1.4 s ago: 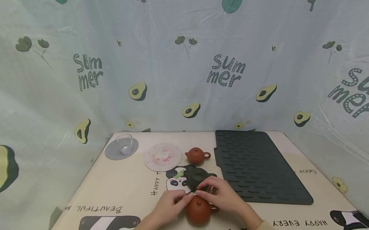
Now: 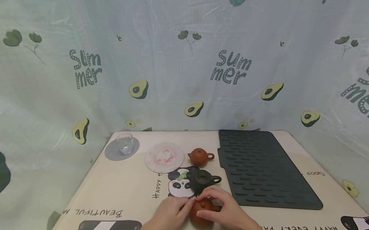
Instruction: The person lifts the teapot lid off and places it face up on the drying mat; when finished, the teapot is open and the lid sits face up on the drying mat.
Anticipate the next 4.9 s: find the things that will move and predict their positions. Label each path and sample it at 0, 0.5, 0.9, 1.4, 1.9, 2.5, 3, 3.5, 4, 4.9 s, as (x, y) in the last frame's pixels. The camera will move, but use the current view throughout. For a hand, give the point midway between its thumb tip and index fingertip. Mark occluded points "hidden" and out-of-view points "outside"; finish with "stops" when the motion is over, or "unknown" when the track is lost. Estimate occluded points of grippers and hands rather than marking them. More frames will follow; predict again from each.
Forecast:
reddish-brown clay teapot lid: (204, 206) (203, 204) (203, 203) (207, 199) (213, 190) (216, 187) (227, 181) (237, 178) (245, 170) (264, 164)
right hand: (197, 202) (198, 202) (199, 202) (204, 191) (212, 183) (211, 182) (217, 175) (227, 175) (237, 165) (259, 160)

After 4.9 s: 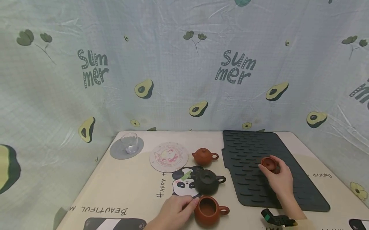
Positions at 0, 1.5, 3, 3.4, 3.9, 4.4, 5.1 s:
reddish-brown clay teapot lid: (269, 165) (289, 166) (296, 168) stops
right hand: (264, 161) (289, 165) (296, 166) (296, 168) stops

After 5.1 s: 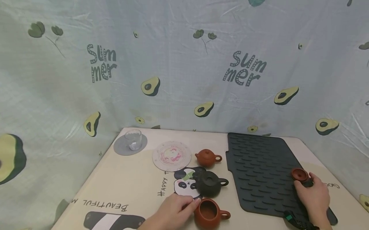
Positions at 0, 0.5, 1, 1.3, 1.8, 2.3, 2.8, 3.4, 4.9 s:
left hand: (193, 207) (189, 201) (188, 189) (190, 184) (193, 174) (192, 177) stops
right hand: (304, 178) (307, 176) (276, 162) (250, 159) (210, 162) (205, 175) (204, 176) (203, 177) (204, 173)

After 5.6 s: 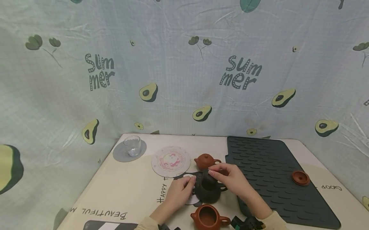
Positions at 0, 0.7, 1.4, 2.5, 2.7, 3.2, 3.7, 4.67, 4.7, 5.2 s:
black clay teapot lid: (210, 178) (211, 172) (212, 170) (215, 172) (216, 173) (218, 173) (217, 173) (222, 171) (222, 171) (233, 165)
right hand: (206, 171) (210, 167) (211, 163) (207, 172) (208, 172) (209, 171) (207, 171) (213, 169) (214, 169) (225, 162)

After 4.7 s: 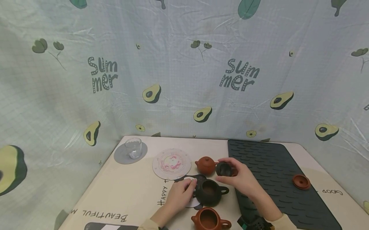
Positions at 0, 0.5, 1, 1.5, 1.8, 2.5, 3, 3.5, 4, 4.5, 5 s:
black clay teapot lid: (224, 170) (234, 164) (238, 163) (242, 163) (246, 163) (249, 164) (251, 166) (256, 169) (262, 171) (265, 173) (265, 175)
right hand: (215, 168) (226, 162) (229, 160) (232, 160) (235, 161) (239, 162) (241, 164) (246, 167) (255, 169) (260, 171) (260, 173)

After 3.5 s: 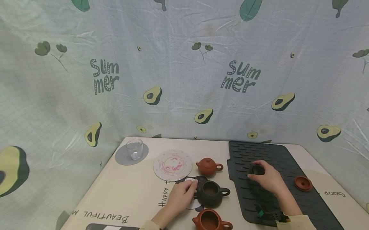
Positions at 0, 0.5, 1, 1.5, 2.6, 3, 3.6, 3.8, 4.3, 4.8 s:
black clay teapot lid: (257, 171) (263, 173) (267, 174) (267, 177) stops
right hand: (248, 168) (256, 170) (261, 173) (261, 175) stops

